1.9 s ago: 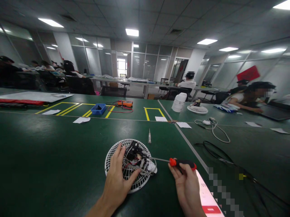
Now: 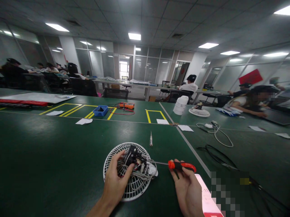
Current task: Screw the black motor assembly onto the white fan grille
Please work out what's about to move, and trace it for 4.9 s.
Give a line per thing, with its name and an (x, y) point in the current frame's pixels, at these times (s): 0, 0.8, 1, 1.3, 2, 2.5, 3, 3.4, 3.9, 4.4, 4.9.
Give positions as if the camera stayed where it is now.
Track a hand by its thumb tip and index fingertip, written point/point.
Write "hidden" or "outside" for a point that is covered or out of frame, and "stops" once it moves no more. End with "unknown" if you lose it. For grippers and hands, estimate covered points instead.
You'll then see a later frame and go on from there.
right hand: (182, 163)/(183, 165) (175, 162)/(181, 160) (178, 163)/(180, 161) (174, 161)/(179, 161) (178, 163)/(179, 161) (175, 161)/(176, 161) (173, 161)/(174, 162) (173, 162)/(176, 162) (174, 162)/(176, 162) (175, 164)/(176, 160) (177, 163)/(176, 161)

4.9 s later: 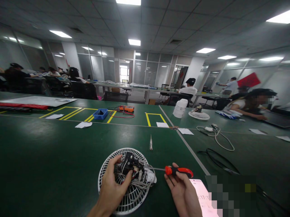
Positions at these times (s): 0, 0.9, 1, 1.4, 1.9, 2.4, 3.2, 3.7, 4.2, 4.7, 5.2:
left hand: (128, 169)/(120, 157) (129, 170)/(120, 155) (130, 169)/(119, 154) (131, 169)/(120, 155) (131, 170)/(122, 156) (132, 168)/(124, 158) (130, 167)/(118, 151) (130, 167)/(114, 152) (130, 167)/(115, 152) (130, 168)/(116, 153) (133, 170)/(119, 154)
right hand: (177, 168)/(177, 166) (176, 168)/(178, 164) (176, 168)/(178, 163) (177, 167)/(178, 166) (174, 167)/(175, 170) (174, 166)/(175, 166) (179, 167)/(174, 168) (174, 167)/(174, 179) (175, 169)/(175, 174) (172, 168)/(172, 173) (175, 167)/(176, 169)

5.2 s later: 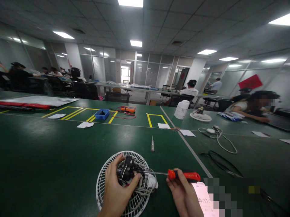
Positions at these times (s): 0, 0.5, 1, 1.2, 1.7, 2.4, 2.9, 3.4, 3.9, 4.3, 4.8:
red and black screwdriver: (174, 175) (172, 175) (172, 175) (172, 175) (171, 173) (170, 178) (169, 174) (168, 173) stops
left hand: (135, 172)/(121, 155) (135, 171)/(122, 155) (134, 171)/(119, 155) (134, 171)/(120, 155) (134, 170)/(116, 153) stops
right hand: (178, 170)/(179, 172) (175, 168)/(173, 169) (174, 174)/(175, 165) (178, 168)/(175, 171) (175, 173)/(175, 169) (173, 169)/(170, 166) (172, 173)/(172, 164) (172, 173)/(174, 164) (174, 172)/(175, 164) (176, 172)/(177, 164) (179, 171)/(177, 165)

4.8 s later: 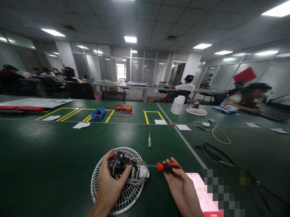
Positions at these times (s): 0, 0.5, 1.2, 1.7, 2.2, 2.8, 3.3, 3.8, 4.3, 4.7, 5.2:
right hand: (174, 164)/(173, 158) (175, 161)/(174, 159) (177, 163)/(175, 158) (175, 162)/(174, 159) (178, 160)/(176, 157) (179, 159)/(176, 157) (177, 161)/(174, 159) (175, 160)/(174, 161) (173, 160)/(172, 160) (172, 164)/(173, 158) (173, 161)/(171, 160)

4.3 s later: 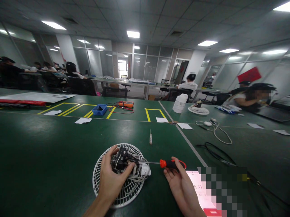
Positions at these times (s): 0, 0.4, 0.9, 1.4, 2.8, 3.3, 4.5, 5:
red and black screwdriver: (165, 164) (165, 163) (166, 166) (165, 165) (172, 179) (168, 183) (163, 183) (160, 182)
right hand: (175, 158)/(174, 158) (173, 162)/(175, 156) (175, 159)/(173, 158) (171, 162)/(174, 158) (175, 158)/(166, 160) (169, 160)/(161, 158) (162, 168)/(160, 162) (163, 170)/(158, 160)

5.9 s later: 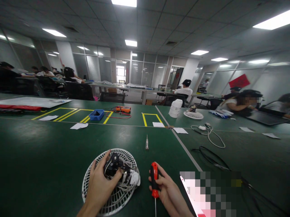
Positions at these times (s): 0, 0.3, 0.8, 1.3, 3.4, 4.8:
red and black screwdriver: (155, 187) (156, 186) (160, 188) (163, 189) (164, 179) (164, 179)
right hand: (156, 179)/(154, 164) (155, 178)/(156, 162) (156, 172)/(157, 162) (161, 172)/(158, 164) (163, 177)/(161, 170) (163, 177)/(161, 170)

